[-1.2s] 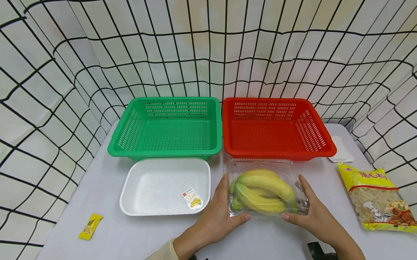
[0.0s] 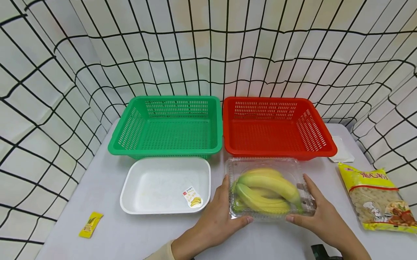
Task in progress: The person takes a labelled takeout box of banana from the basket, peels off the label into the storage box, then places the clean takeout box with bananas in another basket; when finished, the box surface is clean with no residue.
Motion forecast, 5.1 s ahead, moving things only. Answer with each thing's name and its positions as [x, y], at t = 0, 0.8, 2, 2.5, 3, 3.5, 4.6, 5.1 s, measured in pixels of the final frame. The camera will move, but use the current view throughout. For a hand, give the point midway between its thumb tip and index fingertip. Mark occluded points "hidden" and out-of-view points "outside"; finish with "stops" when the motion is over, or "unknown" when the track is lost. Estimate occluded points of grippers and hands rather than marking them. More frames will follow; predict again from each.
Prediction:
clear plastic box of bananas: [267, 188] [270, 187] [223, 138] [201, 126] [187, 119] [177, 119] [175, 127] [175, 127]
left hand: [230, 193] [228, 191] [185, 139] [164, 125] [153, 119] [144, 120] [144, 129] [144, 130]
right hand: [286, 192] [291, 190] [242, 137] [217, 122] [197, 117] [191, 116] [187, 126] [187, 128]

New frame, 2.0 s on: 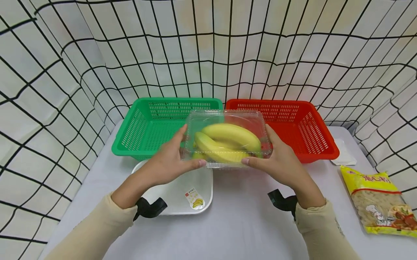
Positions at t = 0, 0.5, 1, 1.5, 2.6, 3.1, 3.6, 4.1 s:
clear plastic box of bananas: [226, 139] [203, 127] [190, 120] [180, 120] [178, 128] stops
left hand: [188, 140] [168, 127] [156, 120] [148, 122] [147, 130] stops
right hand: [245, 138] [219, 123] [200, 118] [193, 117] [190, 128] stops

